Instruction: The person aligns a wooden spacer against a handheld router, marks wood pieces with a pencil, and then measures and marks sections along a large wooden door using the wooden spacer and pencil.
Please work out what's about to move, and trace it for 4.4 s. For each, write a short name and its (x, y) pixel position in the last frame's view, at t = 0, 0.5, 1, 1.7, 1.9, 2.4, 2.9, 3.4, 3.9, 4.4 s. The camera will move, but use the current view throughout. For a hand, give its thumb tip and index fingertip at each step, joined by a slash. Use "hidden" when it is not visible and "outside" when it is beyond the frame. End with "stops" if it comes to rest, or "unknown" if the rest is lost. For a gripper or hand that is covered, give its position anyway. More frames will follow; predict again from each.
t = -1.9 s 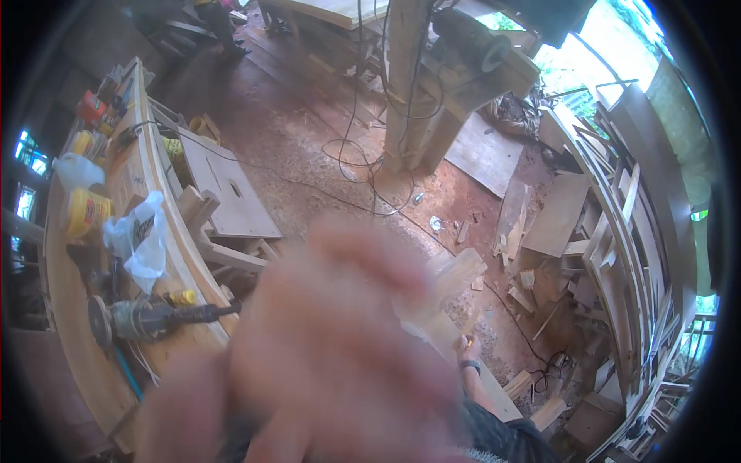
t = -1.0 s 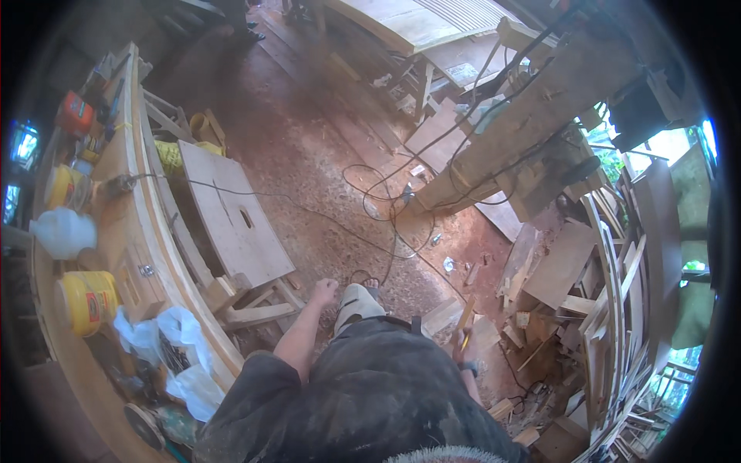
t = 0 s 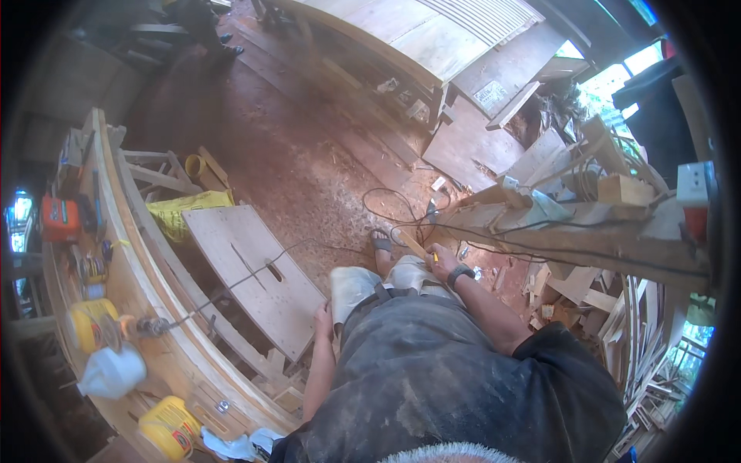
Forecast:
yellow pencil: (435, 257) (432, 250) (379, 199) (303, 132) (302, 119) (378, 58) (382, 58) (350, 41) (357, 38) (347, 33)
short flat wooden block: (415, 247) (418, 240) (369, 184) (277, 116) (269, 106) (224, 158) (213, 165) (216, 152) (214, 163) (217, 163)
left hand: (325, 302)/(327, 300) (296, 259)/(300, 265) (236, 201)/(240, 204) (278, 116)/(290, 122) (275, 98)/(289, 104) (227, 150)/(234, 156) (218, 158)/(222, 168) (220, 144)/(226, 154) (219, 156)/(224, 166) (223, 155)/(228, 168)
right hand: (422, 255)/(426, 253) (424, 250)/(427, 249) (370, 192)/(379, 195) (290, 123)/(294, 121) (293, 106)/(297, 101) (374, 52)/(394, 46) (376, 51)/(394, 45) (345, 40)/(359, 32) (356, 38)/(366, 30) (342, 37)/(355, 27)

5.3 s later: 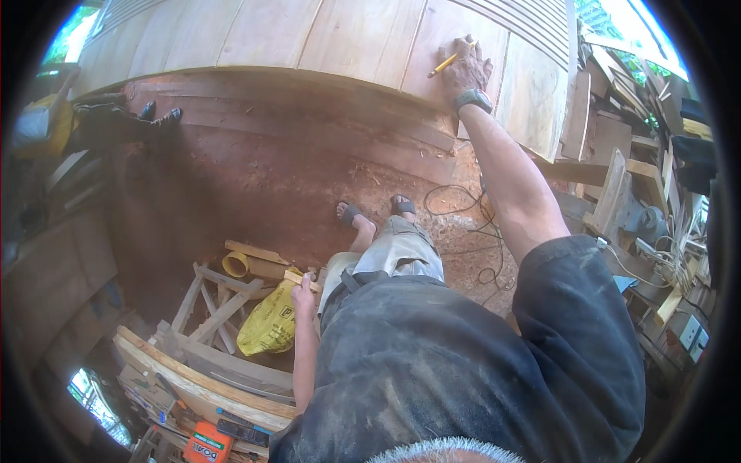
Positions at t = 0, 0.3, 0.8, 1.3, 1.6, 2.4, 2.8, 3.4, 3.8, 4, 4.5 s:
yellow pencil: (448, 61) (449, 64) (445, 65) (446, 66) (447, 66) (446, 67) (457, 69) (460, 68) (462, 58) (463, 52) (456, 43)
short flat wooden block: (302, 281) (289, 246) (370, 65) (393, 63) (387, 57) (391, 54) (397, 57) (359, 25) (318, 58) (284, 101) (270, 201)
left hand: (304, 275)/(311, 274) (296, 243)/(302, 245) (383, 70)/(365, 60) (404, 69)/(386, 48) (395, 68)/(387, 47) (386, 51)/(380, 53) (401, 63)/(388, 55) (365, 26)/(360, 31) (305, 48)/(304, 42) (273, 97)/(267, 90) (274, 204)/(274, 200)

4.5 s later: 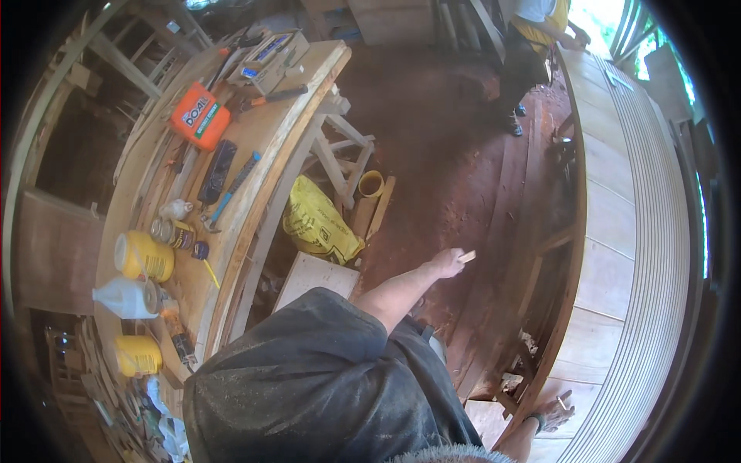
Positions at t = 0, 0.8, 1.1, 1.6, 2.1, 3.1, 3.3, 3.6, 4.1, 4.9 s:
short flat wooden block: (462, 259) (506, 237) (561, 307) (536, 323) (447, 287) (447, 285) (451, 286) (467, 290) (477, 284) (455, 248)
left hand: (460, 263)/(461, 262) (507, 241)/(508, 243) (556, 306)/(557, 304) (530, 322)/(532, 320) (444, 287)/(445, 286) (443, 285)/(444, 283) (445, 284)/(448, 284) (466, 289)/(466, 289) (478, 290)/(474, 289) (455, 252)/(454, 257)

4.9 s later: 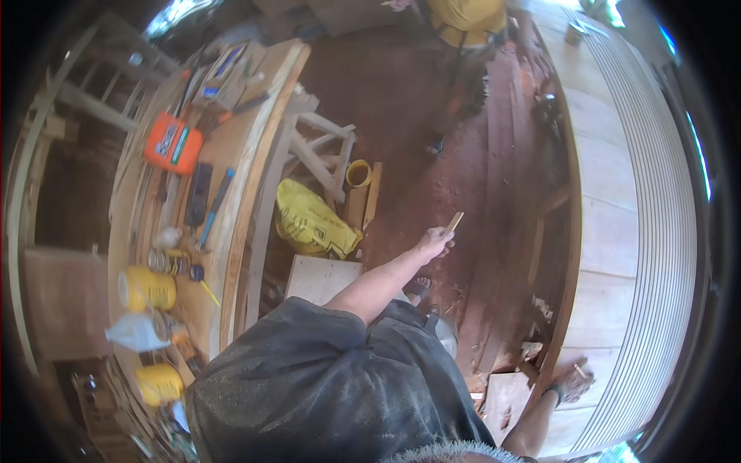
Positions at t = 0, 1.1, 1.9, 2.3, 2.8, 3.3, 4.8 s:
yellow pencil: (580, 372) (549, 376) (468, 248) (448, 215) (449, 208) (446, 208) (438, 203)
short flat wooden block: (450, 227) (398, 275) (335, 194) (261, 156) (256, 155) (259, 170) (259, 170)
left hand: (451, 231)/(452, 236) (381, 284)/(378, 281) (301, 210)/(312, 209) (240, 158)/(232, 152) (239, 153)/(229, 145) (260, 148)/(262, 149) (258, 152)/(273, 151)
right hand: (584, 356)/(594, 372) (548, 359)/(561, 369) (455, 248)/(464, 246) (439, 216)/(444, 216) (444, 213)/(444, 210) (439, 209)/(443, 207) (433, 201)/(434, 204)

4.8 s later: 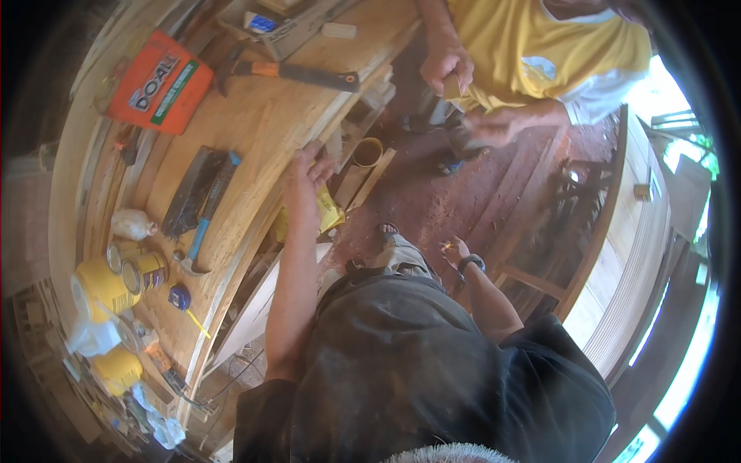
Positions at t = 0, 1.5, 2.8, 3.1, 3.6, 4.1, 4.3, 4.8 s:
yellow pencil: (447, 247) (429, 329) (373, 332) (366, 340) (366, 345) (371, 348) (375, 339) (356, 338)
left hand: (301, 150)/(317, 144) (407, 213)/(403, 208) (457, 240)/(455, 233) (480, 267)/(478, 262) (514, 294)/(513, 287) (545, 301)/(533, 302) (541, 311)/(532, 311) (543, 334)/(534, 334)
right hand: (444, 243)/(442, 245) (432, 321)/(430, 324) (383, 326)/(375, 327) (377, 331)/(372, 333) (380, 335)/(373, 334) (382, 338)/(376, 339) (385, 334)/(378, 334) (368, 331)/(361, 330)

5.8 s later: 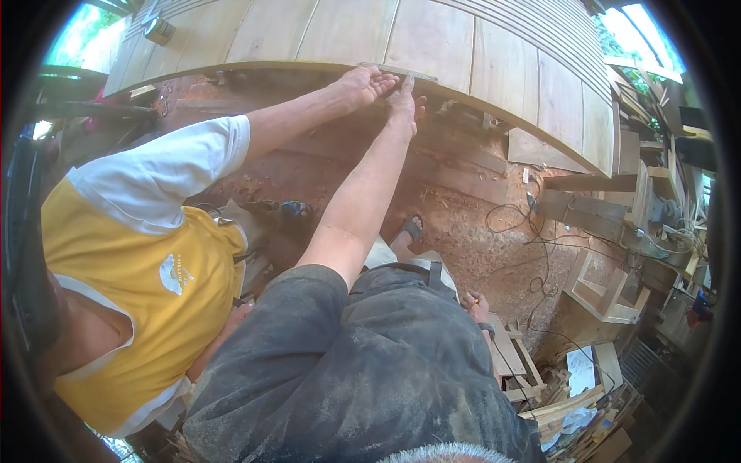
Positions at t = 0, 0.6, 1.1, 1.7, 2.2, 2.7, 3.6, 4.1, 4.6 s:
yellow pencil: (474, 299) (471, 297) (469, 297) (480, 273) (465, 156) (422, 97) (408, 85) (408, 82) (424, 139)
thin wooden spacer strip: (398, 72) (395, 66) (392, 66) (399, 65) (367, 58) (360, 60) (353, 53) (348, 46) (349, 42)
left hand: (409, 75)/(407, 82) (403, 63)/(392, 83) (405, 67)/(389, 88) (394, 88)/(397, 89) (351, 65)/(351, 61) (361, 58)/(361, 54) stops
right hand: (465, 290)/(468, 289) (461, 290)/(465, 289) (460, 290)/(463, 289) (473, 261)/(470, 261) (454, 137)/(449, 128) (400, 81)/(403, 80) (390, 73)/(393, 70) (389, 70)/(392, 67) (409, 127)/(408, 125)

